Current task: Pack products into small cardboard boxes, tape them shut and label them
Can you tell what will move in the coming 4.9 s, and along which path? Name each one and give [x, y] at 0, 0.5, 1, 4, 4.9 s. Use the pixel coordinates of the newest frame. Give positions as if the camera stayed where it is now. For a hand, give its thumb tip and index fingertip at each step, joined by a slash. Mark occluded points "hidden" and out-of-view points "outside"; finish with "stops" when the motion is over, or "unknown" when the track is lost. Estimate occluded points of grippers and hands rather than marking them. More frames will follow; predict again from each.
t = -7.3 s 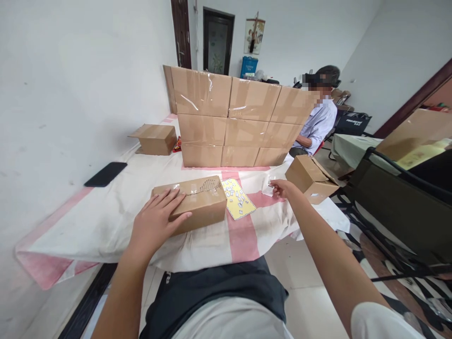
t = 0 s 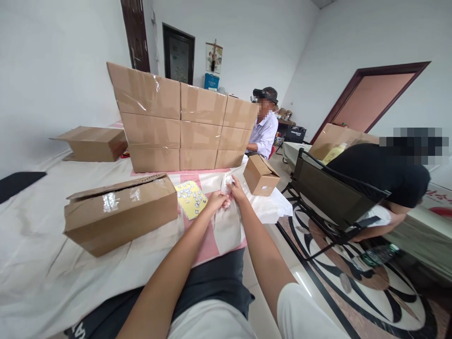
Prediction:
small white tape dispenser: [228, 184] [228, 183] [227, 184] [225, 183] [216, 184]
strip of clear tape: hidden hidden hidden [202, 172] [148, 174]
left hand: [229, 192]/[229, 196] [230, 193]/[229, 196] [230, 193]/[229, 196] [199, 164]/[198, 169] [130, 150]/[135, 158]
right hand: [226, 183]/[230, 175] [225, 182]/[231, 175] [227, 182]/[230, 174] [230, 179]/[230, 172] [153, 184]/[162, 200]

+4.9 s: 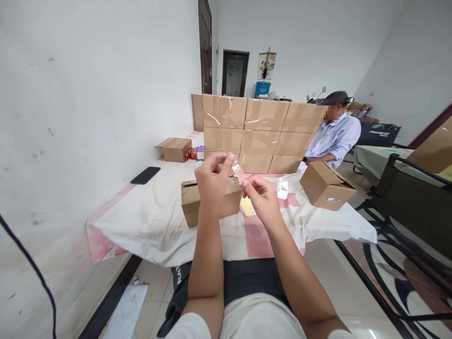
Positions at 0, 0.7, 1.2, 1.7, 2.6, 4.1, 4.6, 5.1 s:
long brown cardboard box: [201, 201] [201, 201] [201, 201] [201, 201] [201, 201] [201, 201] [201, 201] [216, 201]
strip of clear tape: [238, 173] [233, 185] [249, 189] [253, 186] [241, 185] [213, 183] [207, 186] [218, 196]
left hand: [230, 156]/[229, 162] [238, 196]/[232, 193] [243, 193]/[242, 199] [251, 194]/[252, 187] [230, 185]/[228, 190] [213, 174]/[206, 170] [202, 173]/[194, 169] [215, 194]/[217, 189]
right hand: [242, 181]/[245, 194] [234, 185]/[239, 196] [255, 182]/[260, 196] [260, 183]/[264, 198] [250, 187]/[257, 201] [216, 194]/[215, 201] [217, 202]/[217, 209] [222, 200]/[220, 206]

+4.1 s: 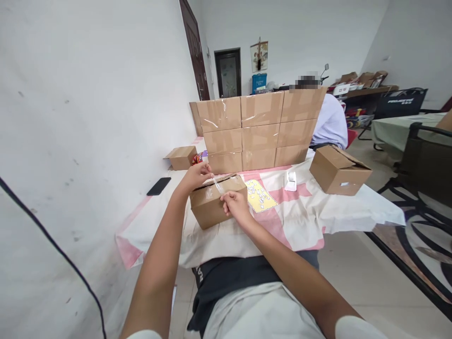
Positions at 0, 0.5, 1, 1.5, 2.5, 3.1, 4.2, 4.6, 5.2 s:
long brown cardboard box: [218, 201] [218, 201] [223, 200] [224, 198] [226, 200] [233, 212] [232, 202] stops
strip of clear tape: [218, 185] [212, 187] [223, 195] [226, 202] [255, 193] [224, 186] [233, 188] [235, 188] [231, 185]
left hand: [216, 175]/[209, 173] [206, 176]/[198, 173] [221, 195]/[222, 189] [217, 196]/[212, 200] [211, 191]/[213, 187] [228, 201]/[221, 191] [208, 183]/[216, 185] [229, 184]/[231, 184] [226, 184]/[223, 181]
right hand: [221, 195]/[222, 200] [224, 202]/[224, 208] [227, 199]/[226, 205] [237, 209]/[237, 216] [254, 187]/[258, 196] [223, 182]/[232, 182] [243, 194]/[250, 200] [242, 192]/[247, 198] [239, 192]/[243, 199]

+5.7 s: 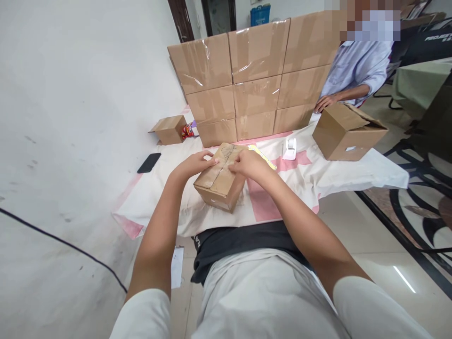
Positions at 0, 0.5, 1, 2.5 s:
long brown cardboard box: [222, 177] [221, 178] [223, 179] [214, 172]
left hand: [219, 163]/[215, 161] [219, 160]/[215, 164] [222, 161]/[219, 165] [209, 151]/[207, 158]
right hand: [230, 169]/[238, 170] [232, 164]/[236, 164] [231, 172]/[235, 178] [264, 171]/[260, 170]

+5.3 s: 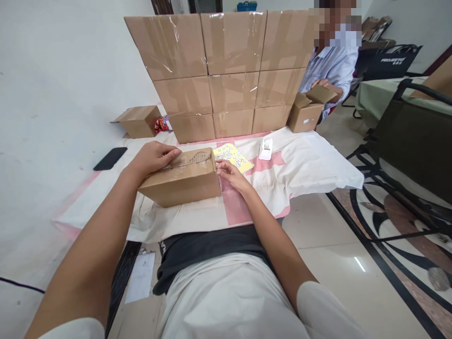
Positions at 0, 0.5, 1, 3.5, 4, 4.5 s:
long brown cardboard box: hidden [183, 177] [183, 176] [273, 112] [273, 112] hidden
small open-flapped cardboard box: [139, 121] [139, 121] [139, 121] [134, 115] [129, 113] [121, 108]

